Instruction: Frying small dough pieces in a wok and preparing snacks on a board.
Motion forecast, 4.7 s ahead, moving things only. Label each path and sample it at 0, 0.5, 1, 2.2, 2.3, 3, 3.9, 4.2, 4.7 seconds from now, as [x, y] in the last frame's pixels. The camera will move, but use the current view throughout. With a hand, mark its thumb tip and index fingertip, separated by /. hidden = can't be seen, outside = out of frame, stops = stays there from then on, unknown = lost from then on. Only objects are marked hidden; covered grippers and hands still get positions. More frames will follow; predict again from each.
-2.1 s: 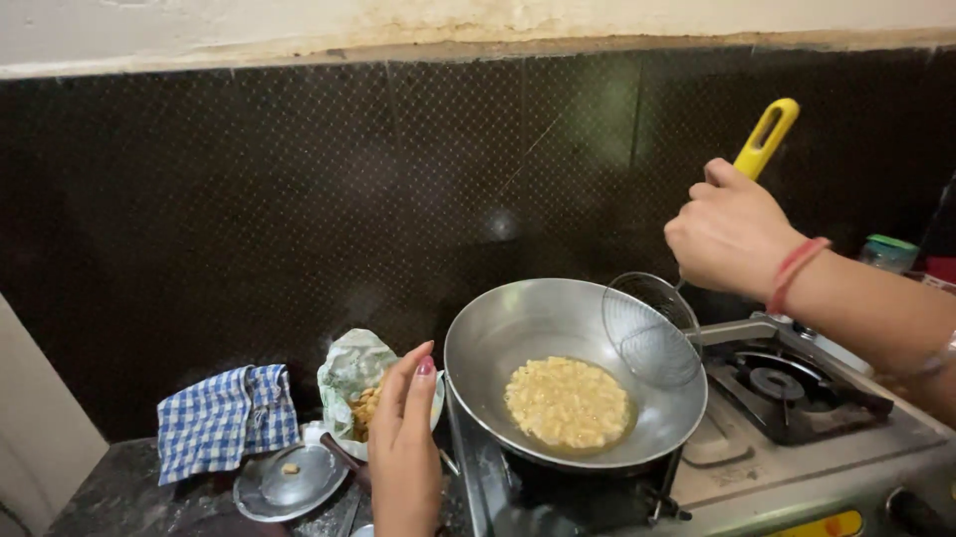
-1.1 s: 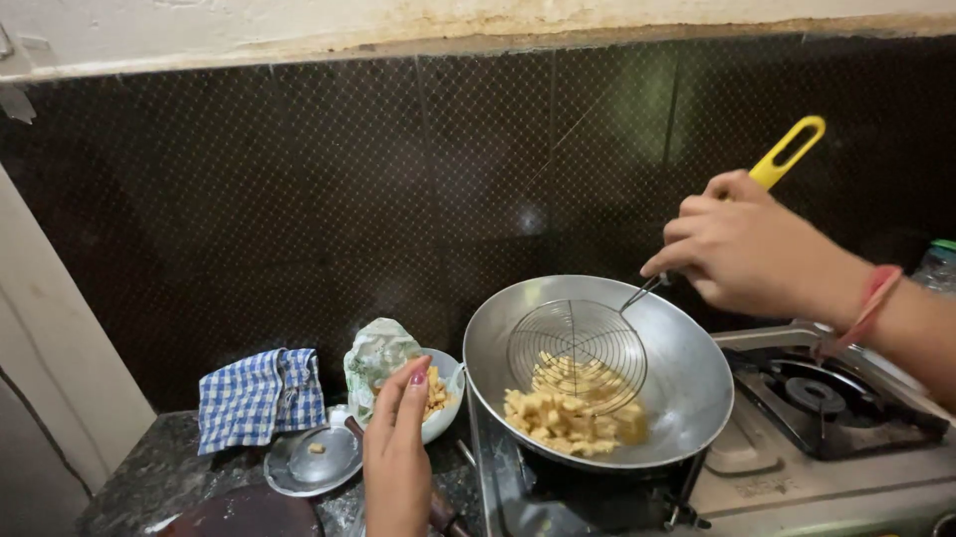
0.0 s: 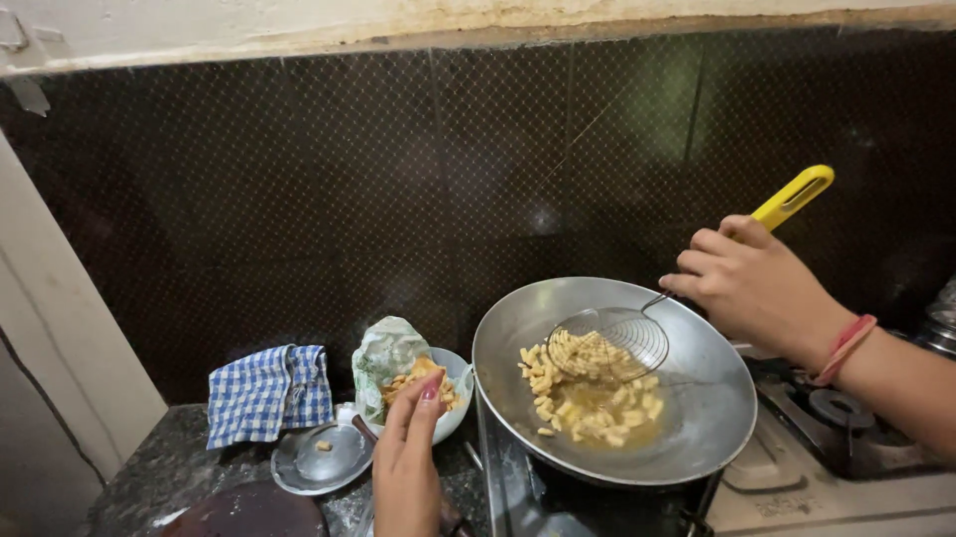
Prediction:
wire skimmer with yellow handle: [662, 297] [705, 267] [687, 324] [680, 316] [670, 305] [663, 320] [679, 319] [694, 282] [697, 346]
right hand: [698, 292]/[666, 284] [733, 263]/[729, 255] [712, 302]/[709, 309] [726, 304]/[690, 307] [717, 301]/[680, 298] [697, 319]/[664, 313] [722, 334]/[686, 311] [731, 282]/[705, 272] [735, 329]/[715, 340]

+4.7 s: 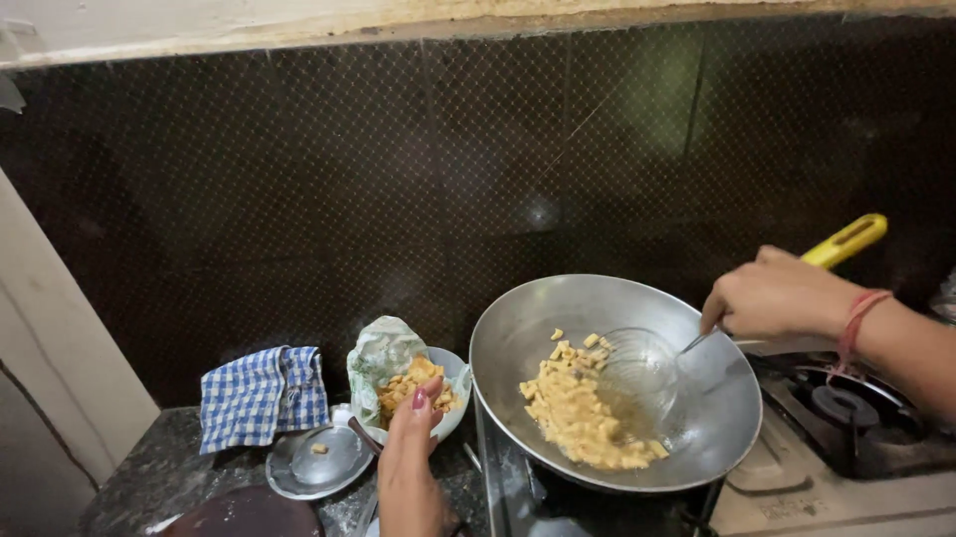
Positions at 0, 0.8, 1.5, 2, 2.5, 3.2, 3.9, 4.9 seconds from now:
wire skimmer with yellow handle: [699, 340] [699, 308] [692, 320] [683, 284] [661, 299] [760, 298] [671, 299] [704, 324]
right hand: [738, 322]/[718, 333] [735, 301]/[706, 295] [744, 316]/[699, 314] [725, 287]/[694, 283] [701, 303]/[669, 294] [849, 280]/[789, 289] [715, 304]/[682, 299] [761, 323]/[724, 323]

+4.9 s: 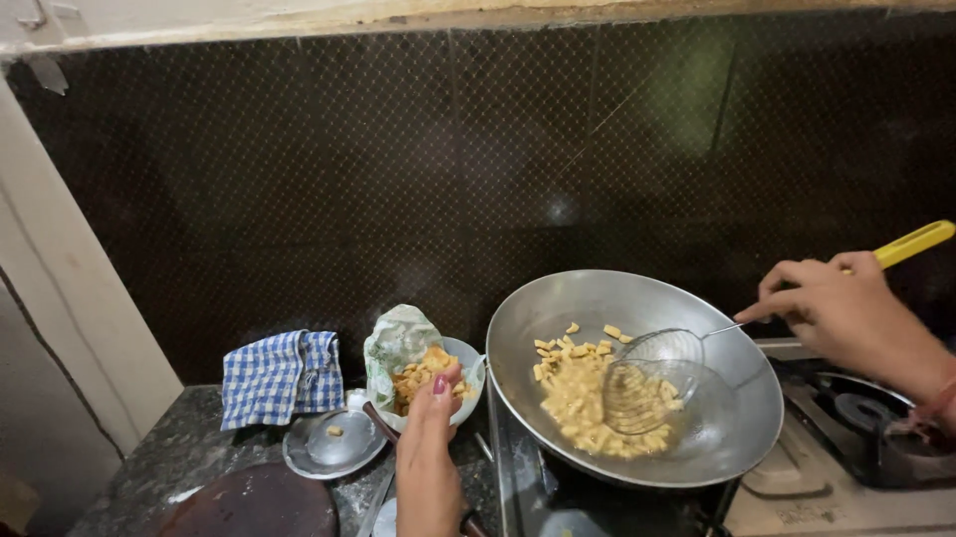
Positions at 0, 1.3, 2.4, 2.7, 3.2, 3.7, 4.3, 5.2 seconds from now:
wire skimmer with yellow handle: [732, 327] [689, 315] [717, 327] [767, 312] [724, 322] [741, 297] [693, 333] [711, 340]
right hand: [792, 328]/[752, 327] [742, 320]/[705, 308] [765, 325]/[720, 321] [846, 301]/[792, 305] [778, 318]/[742, 323] [808, 298]/[767, 297] [748, 344]/[708, 330] [757, 352]/[731, 344]

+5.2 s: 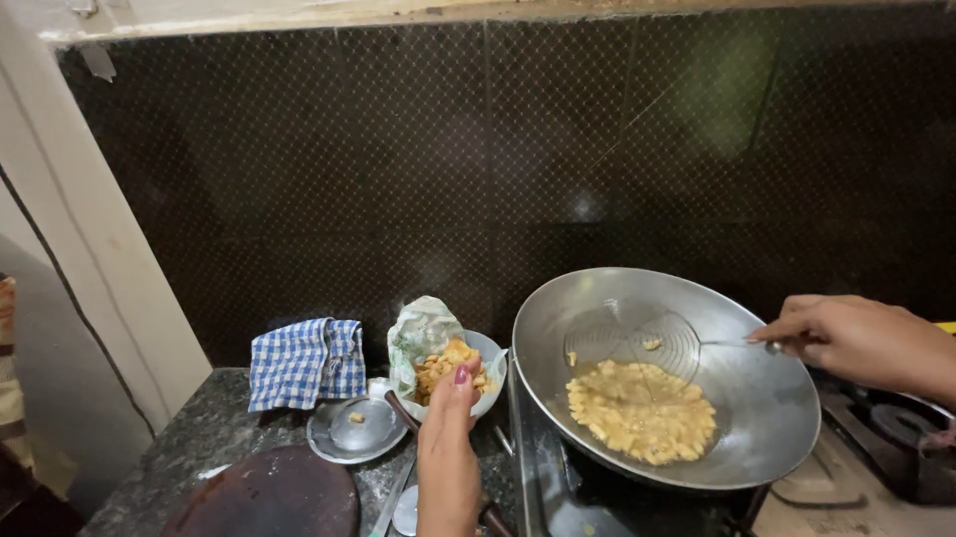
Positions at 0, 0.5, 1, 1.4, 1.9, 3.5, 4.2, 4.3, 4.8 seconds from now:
wire skimmer with yellow handle: [738, 343] [728, 322] [728, 321] [737, 315] [761, 316] hidden [417, 474] [406, 472] [390, 460]
left hand: [452, 376]/[478, 362] [452, 378]/[479, 363] [452, 380]/[476, 363] [443, 380]/[469, 364] [418, 369]/[449, 362] [160, 343]/[204, 333] [198, 430]/[231, 423] [202, 442]/[233, 433] [238, 462]/[245, 446]
right hand: [787, 357]/[759, 348] [788, 344]/[753, 327] [792, 344]/[755, 329] [798, 342]/[763, 325] [839, 337]/[789, 318] unknown

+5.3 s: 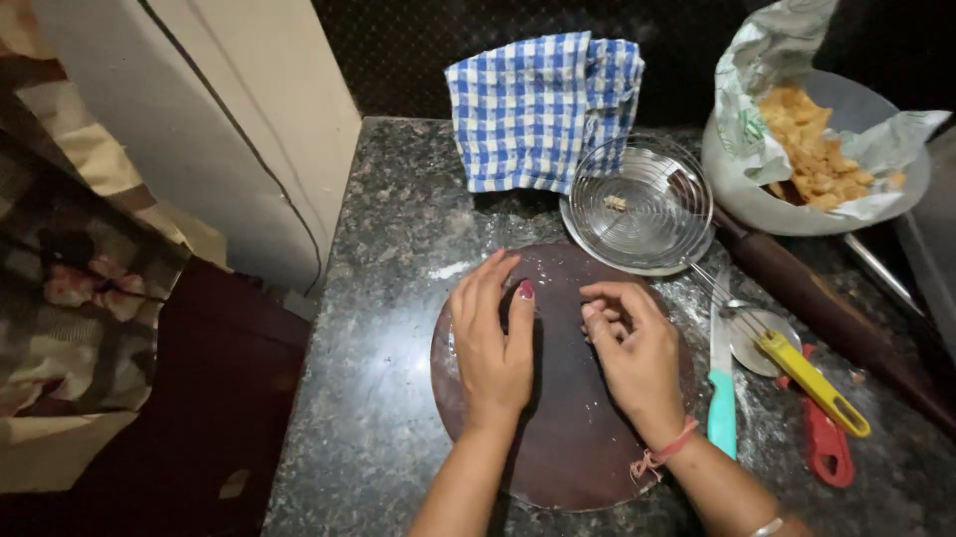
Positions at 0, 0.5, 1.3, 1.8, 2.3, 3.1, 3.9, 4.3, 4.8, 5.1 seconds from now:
left hand: [525, 290]/[512, 261] [535, 294]/[512, 255] [556, 294]/[550, 289] [565, 300]/[564, 291] [565, 305]/[567, 297] [564, 305]/[561, 299] [579, 312]/[560, 311] [581, 310]/[559, 311] [580, 309]/[557, 314] [564, 298]/[564, 295]
right hand: [588, 311]/[587, 294] [579, 307]/[581, 289] [576, 298]/[577, 291] [583, 298]/[583, 294] [583, 304]/[584, 298] [578, 304]/[581, 300] [595, 305]/[596, 317] [601, 300]/[601, 310] [596, 300]/[597, 302] [583, 311]/[581, 296]

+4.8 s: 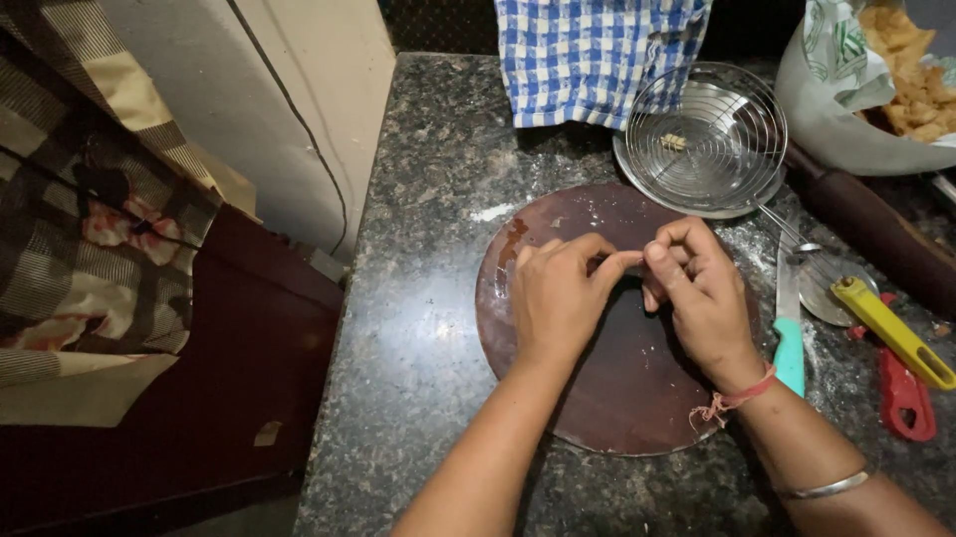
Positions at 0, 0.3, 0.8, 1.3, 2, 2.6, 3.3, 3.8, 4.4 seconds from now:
left hand: [639, 255]/[610, 263] [623, 242]/[621, 241] [616, 239]/[618, 233] [614, 240]/[616, 233] [609, 234]/[611, 229] [606, 231]/[598, 230] [625, 241]/[612, 258] [622, 243]/[613, 248] [622, 244]/[626, 238]
right hand: [654, 248]/[653, 252] [640, 259]/[636, 244] [636, 264]/[633, 238] [646, 265]/[631, 240] [644, 266]/[624, 236] [628, 271]/[619, 231] [632, 263]/[635, 245] [644, 244]/[646, 244] [646, 242]/[637, 247]

